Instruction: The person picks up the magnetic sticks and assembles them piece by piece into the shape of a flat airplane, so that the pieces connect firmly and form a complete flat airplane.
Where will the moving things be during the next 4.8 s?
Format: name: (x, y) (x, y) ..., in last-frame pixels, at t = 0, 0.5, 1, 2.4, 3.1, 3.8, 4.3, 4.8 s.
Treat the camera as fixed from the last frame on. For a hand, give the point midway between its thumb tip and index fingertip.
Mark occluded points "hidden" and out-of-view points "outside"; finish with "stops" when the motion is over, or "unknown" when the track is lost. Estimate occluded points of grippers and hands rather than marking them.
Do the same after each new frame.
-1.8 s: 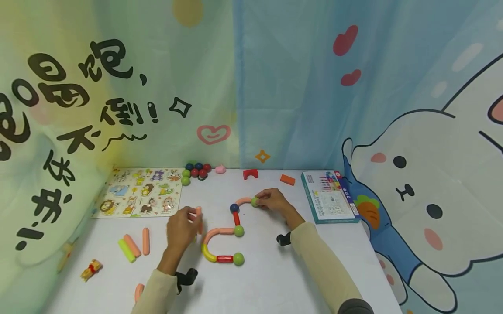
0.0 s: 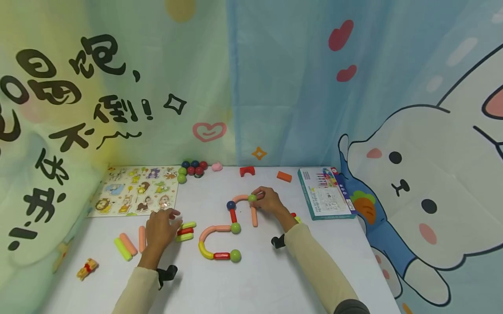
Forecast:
green magnetic ball: (182, 179) (182, 179) (202, 197) (258, 227) (258, 227) (259, 227) (253, 225) (252, 223)
short lime stick: (189, 225) (189, 225) (189, 225) (189, 225) (197, 214) (248, 225) (244, 224) (239, 223)
left hand: (190, 214) (192, 182) (213, 195) (232, 214) (206, 214) (253, 223) (250, 221) (242, 220)

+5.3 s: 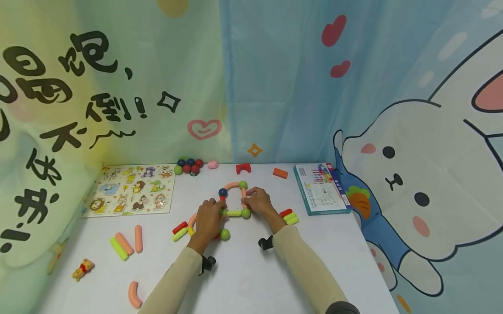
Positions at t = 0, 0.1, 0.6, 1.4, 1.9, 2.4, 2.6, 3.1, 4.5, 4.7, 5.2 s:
short red stick: (179, 228) (179, 228) (179, 228) (180, 226) (180, 225) (175, 218) (196, 239) (221, 247) stops
red magnetic ball: (195, 169) (195, 169) (195, 169) (195, 169) (195, 169) (195, 169) (195, 169) (195, 169) (196, 177) (197, 185) (194, 208)
left hand: (235, 211) (234, 210) (228, 211) (216, 226) (187, 224) (187, 218) (206, 235) (229, 243) (205, 174) (209, 186) (210, 206)
right hand: (251, 196) (251, 195) (250, 195) (245, 203) (227, 228) (227, 231) stops

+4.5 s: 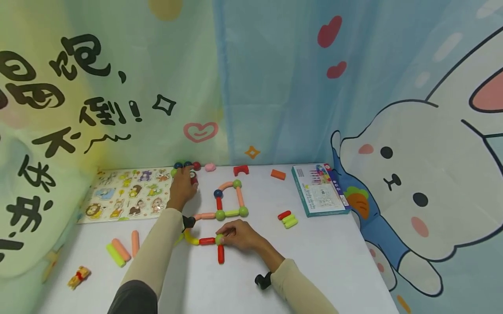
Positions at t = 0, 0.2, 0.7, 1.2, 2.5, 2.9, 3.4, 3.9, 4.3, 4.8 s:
short lime stick: (176, 239) (176, 239) (176, 239) (176, 239) (176, 239) (177, 240) (187, 251) (191, 255) stops
red magnetic ball: (193, 180) (194, 188) (191, 212) (209, 265) (223, 267) stops
left hand: (202, 176) (206, 188) (207, 210) (221, 259) (204, 247) (187, 238) (196, 248) (199, 234) (201, 231) (178, 232)
right hand: (226, 235) (226, 235) (224, 238) (225, 238) (226, 236) (226, 236) (226, 235) (217, 241) (203, 253) (215, 237)

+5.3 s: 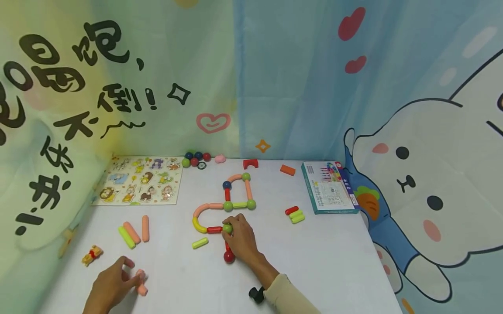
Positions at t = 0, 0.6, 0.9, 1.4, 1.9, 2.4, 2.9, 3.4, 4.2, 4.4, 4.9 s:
curved pink stick: hidden (208, 282) (226, 282) (224, 282) (226, 284) (237, 283) (243, 260) stops
right hand: (230, 225) (230, 226) (233, 226) (239, 269) (236, 282) (245, 280) (248, 258) (247, 257) (220, 198) (211, 187) (201, 177)

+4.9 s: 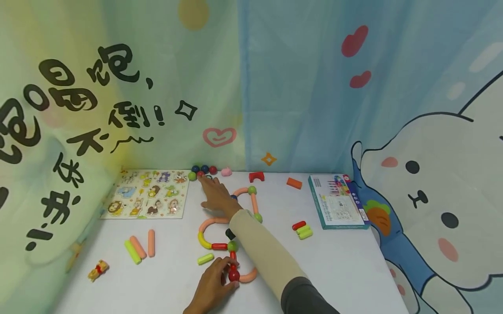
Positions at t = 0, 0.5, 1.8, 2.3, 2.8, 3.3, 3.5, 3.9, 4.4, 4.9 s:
red magnetic ball: (200, 174) hidden hidden (193, 200) (186, 213) (208, 210) (226, 219) (260, 255) (261, 268) (262, 271)
green magnetic ball: (192, 176) (192, 176) (192, 176) (193, 180) (207, 195) stops
left hand: (245, 271) (245, 271) (245, 272) (246, 272) (245, 271) (247, 273) (251, 274) (255, 276) stops
right hand: (207, 189) (207, 185) (208, 181) (204, 195) (192, 215) (214, 209) (230, 218) (264, 252) (266, 265) (267, 268)

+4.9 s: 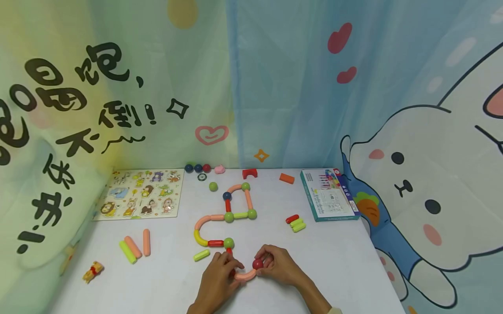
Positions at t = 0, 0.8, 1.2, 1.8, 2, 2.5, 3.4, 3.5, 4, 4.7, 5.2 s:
red magnetic ball: (258, 264) (257, 267) (258, 270) (259, 275) stops
straight pink stick: (146, 242) (147, 237) (167, 231) (256, 252) (255, 254) (255, 256) (255, 253) (255, 254) (256, 254) (259, 258) (258, 259)
green magnetic ball: (213, 187) (213, 187) (213, 187) (213, 187) (213, 187) (213, 187) (216, 188) (215, 190) (233, 205) (258, 238) (256, 239)
left hand: (251, 271) (160, 232) (178, 225) (262, 240) (263, 243) (259, 234) (222, 190) (222, 191) (241, 203) (260, 232) (215, 255)
right hand: (262, 262) (262, 265) (262, 268) (265, 273) (266, 273) (262, 269) (262, 253) (261, 247) (261, 246) (264, 249) (265, 240)

